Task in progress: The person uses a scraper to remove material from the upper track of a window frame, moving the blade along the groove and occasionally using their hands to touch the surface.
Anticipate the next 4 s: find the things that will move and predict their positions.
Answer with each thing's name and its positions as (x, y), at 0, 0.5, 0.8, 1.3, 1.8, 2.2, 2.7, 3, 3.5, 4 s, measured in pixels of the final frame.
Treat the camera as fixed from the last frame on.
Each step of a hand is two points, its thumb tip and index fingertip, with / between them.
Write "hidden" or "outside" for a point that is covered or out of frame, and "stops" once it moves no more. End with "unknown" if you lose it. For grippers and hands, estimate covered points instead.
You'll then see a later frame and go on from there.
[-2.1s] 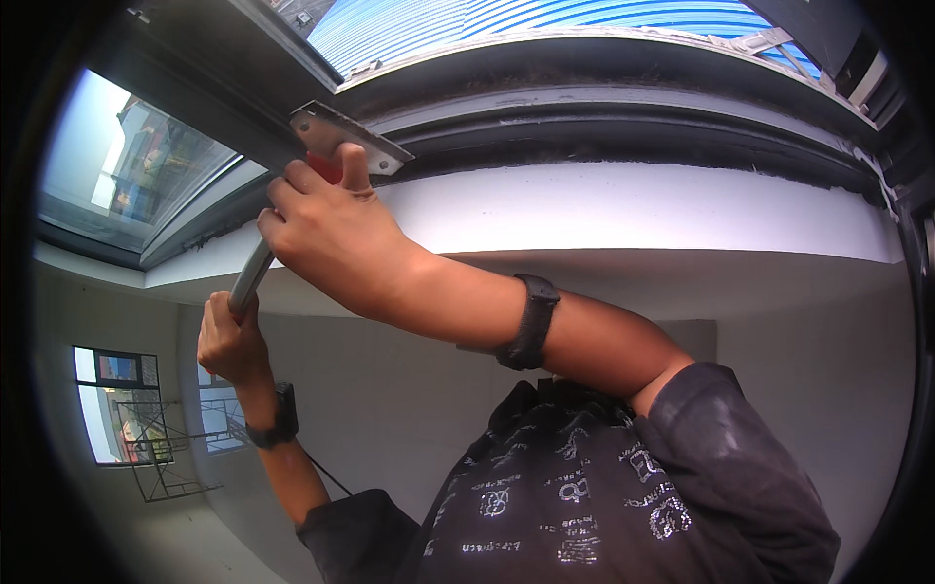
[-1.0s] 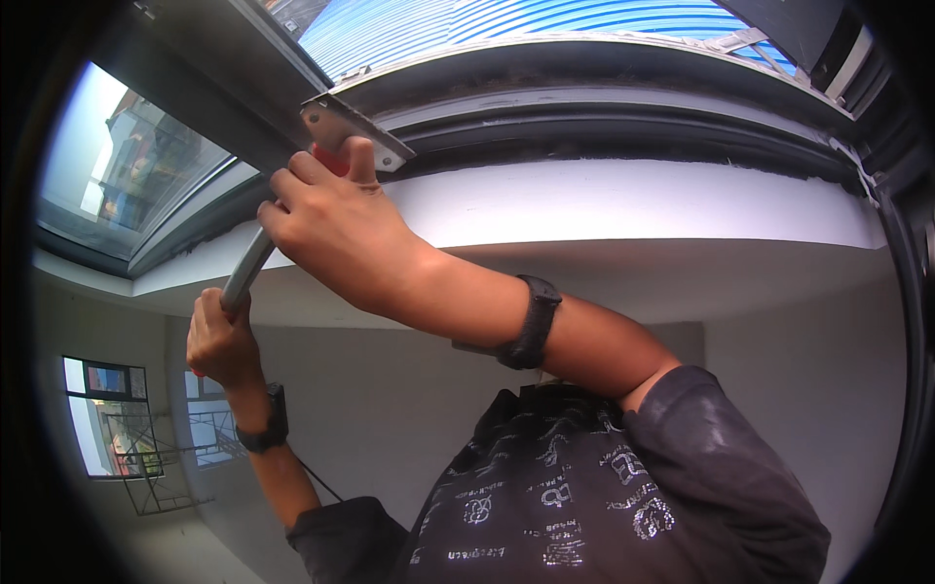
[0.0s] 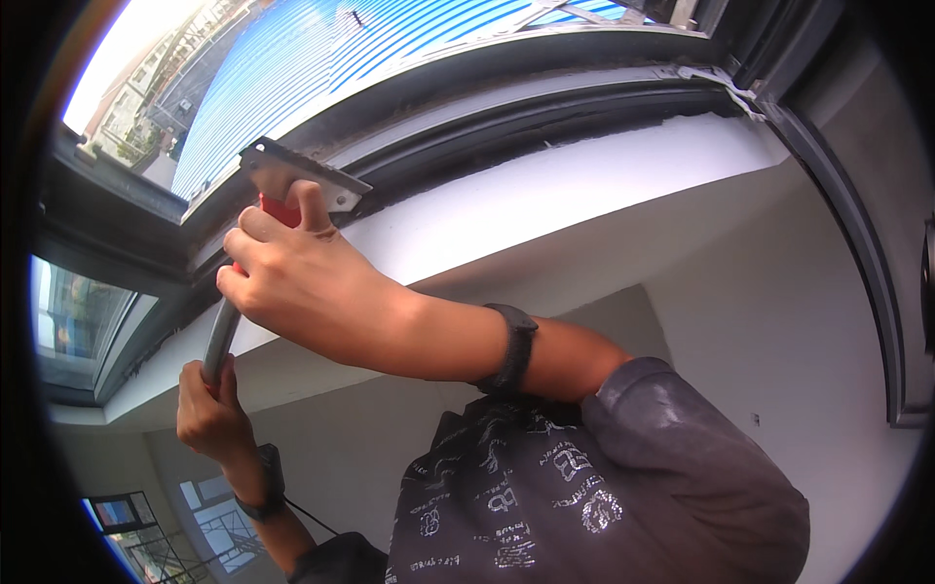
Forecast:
long metal scraper with red grips: (231, 310) (317, 259) (320, 262) (321, 267) (318, 277) (348, 271) (324, 287) (333, 286) (336, 287) (343, 275)
left hand: (225, 355)/(204, 369) (284, 347)/(260, 320) (269, 391)/(239, 326) (260, 400)/(242, 341) (269, 406)/(244, 352) (293, 411)/(268, 354) (281, 420)/(255, 366) (286, 422)/(260, 368) stops
right hand: (264, 289)/(261, 289) (363, 233)/(358, 228) (360, 238)/(351, 235) (355, 241)/(349, 237) (357, 252)/(355, 244) (384, 242)/(380, 234) (363, 256)/(360, 246) (367, 254)/(366, 240) (373, 250)/(380, 241) (379, 247)/(380, 238)

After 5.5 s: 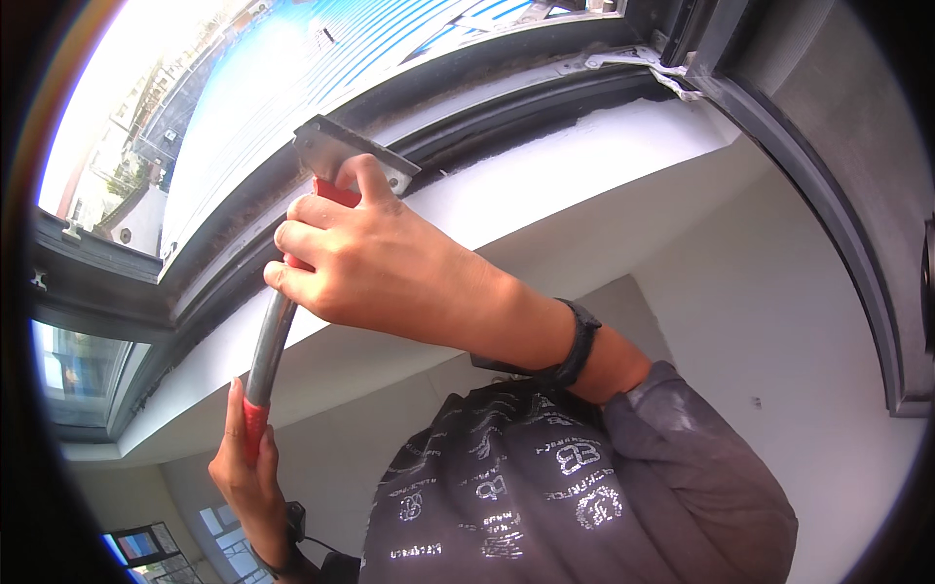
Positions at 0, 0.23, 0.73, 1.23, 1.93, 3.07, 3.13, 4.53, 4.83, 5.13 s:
long metal scraper with red grips: (282, 307) (275, 314) (275, 326) (293, 343) (308, 336) (320, 317) (322, 315) (316, 302) (315, 298) (306, 311)
left hand: (260, 436)/(229, 382) (255, 446)/(223, 392) (262, 451)/(229, 401) (296, 459)/(258, 414) (315, 451)/(275, 408) (318, 435)/(280, 392) (318, 434)/(280, 391) (302, 435)/(263, 389) (296, 430)/(264, 378) (291, 441)/(255, 388)
right hand: (308, 282)/(296, 272) (305, 291)/(293, 280) (299, 298)/(289, 290) (302, 317)/(288, 301) (313, 319)/(295, 302) (328, 298)/(315, 284) (330, 298)/(317, 284) (334, 288)/(312, 275) (331, 281)/(313, 274) (322, 289)/(317, 282)

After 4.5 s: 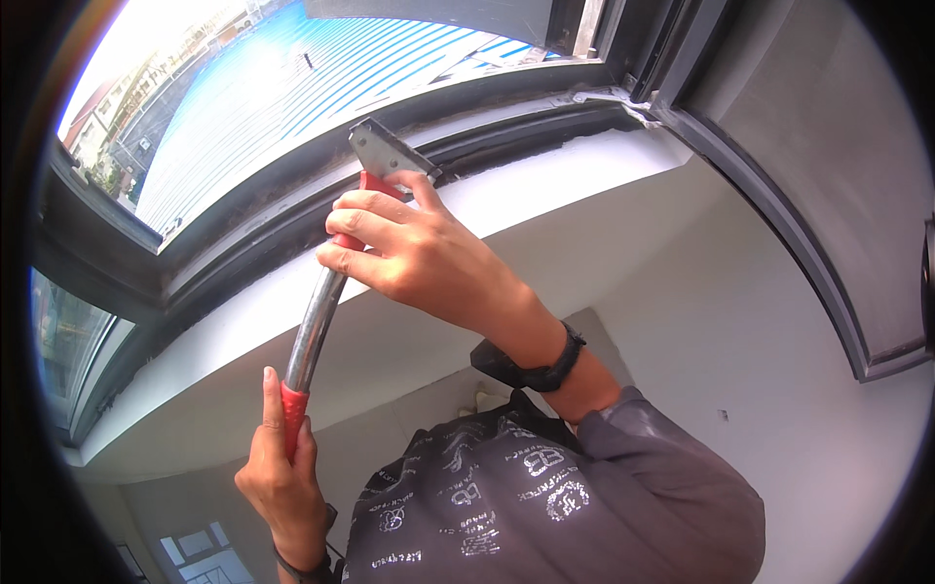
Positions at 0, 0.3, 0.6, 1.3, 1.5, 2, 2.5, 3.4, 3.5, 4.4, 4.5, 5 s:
long metal scraper with red grips: (330, 283) (328, 281) (316, 294) (333, 298) (336, 300) (328, 318) (337, 335) (339, 318) (344, 311) (329, 322) (333, 321) (354, 295)
left hand: (295, 427)/(265, 368) (288, 423)/(263, 361) (282, 436)/(252, 372) (301, 435)/(274, 377) (315, 435)/(285, 389) (305, 460)/(269, 400) (326, 461)/(288, 411) (319, 447)/(283, 394) (317, 444)/(283, 387) (306, 450)/(273, 397) (310, 446)/(278, 396) (320, 428)/(289, 376)
right hand: (352, 268)/(334, 254) (350, 262)/(336, 252) (340, 269)/(338, 261) (354, 267)/(348, 255) (358, 268)/(356, 258) (354, 275)/(356, 264) (358, 287)/(360, 273) (367, 272)/(367, 260) (371, 268)/(373, 254) (363, 278)/(359, 264) (362, 278)/(363, 262) (385, 253)/(385, 246)

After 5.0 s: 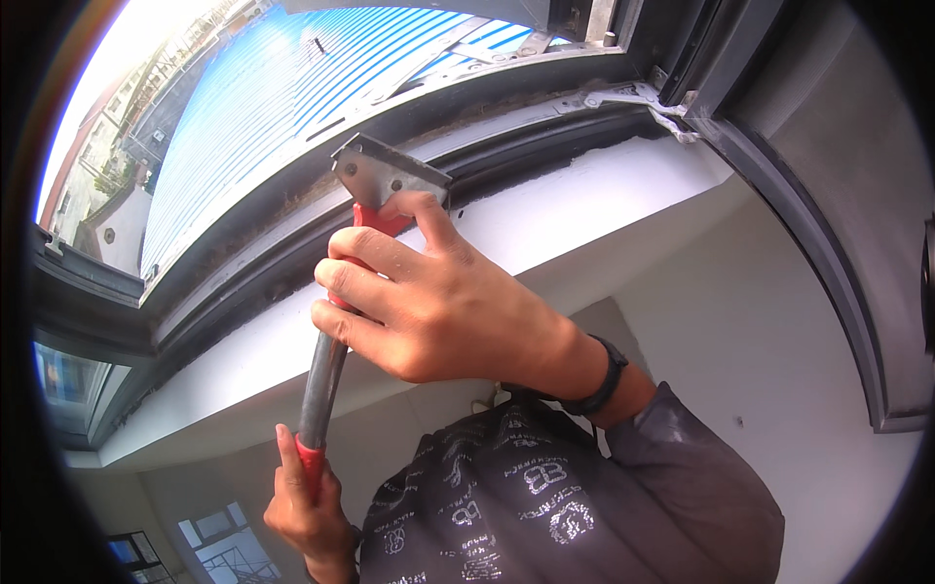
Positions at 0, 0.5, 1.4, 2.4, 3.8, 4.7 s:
long metal scraper with red grips: (330, 349) (329, 343) (333, 329) (321, 351) (359, 304) (414, 280)
left hand: (312, 467)/(274, 428) (316, 461)/(281, 419) (315, 443)/(284, 401) (306, 462)/(271, 417) (314, 428)/(291, 384) (343, 407)/(325, 356)
right hand: (352, 315)/(349, 310) (353, 315)/(343, 303) (365, 296)/(364, 280) (349, 322)/(342, 308) (399, 265)/(400, 255) (462, 228)/(425, 216)

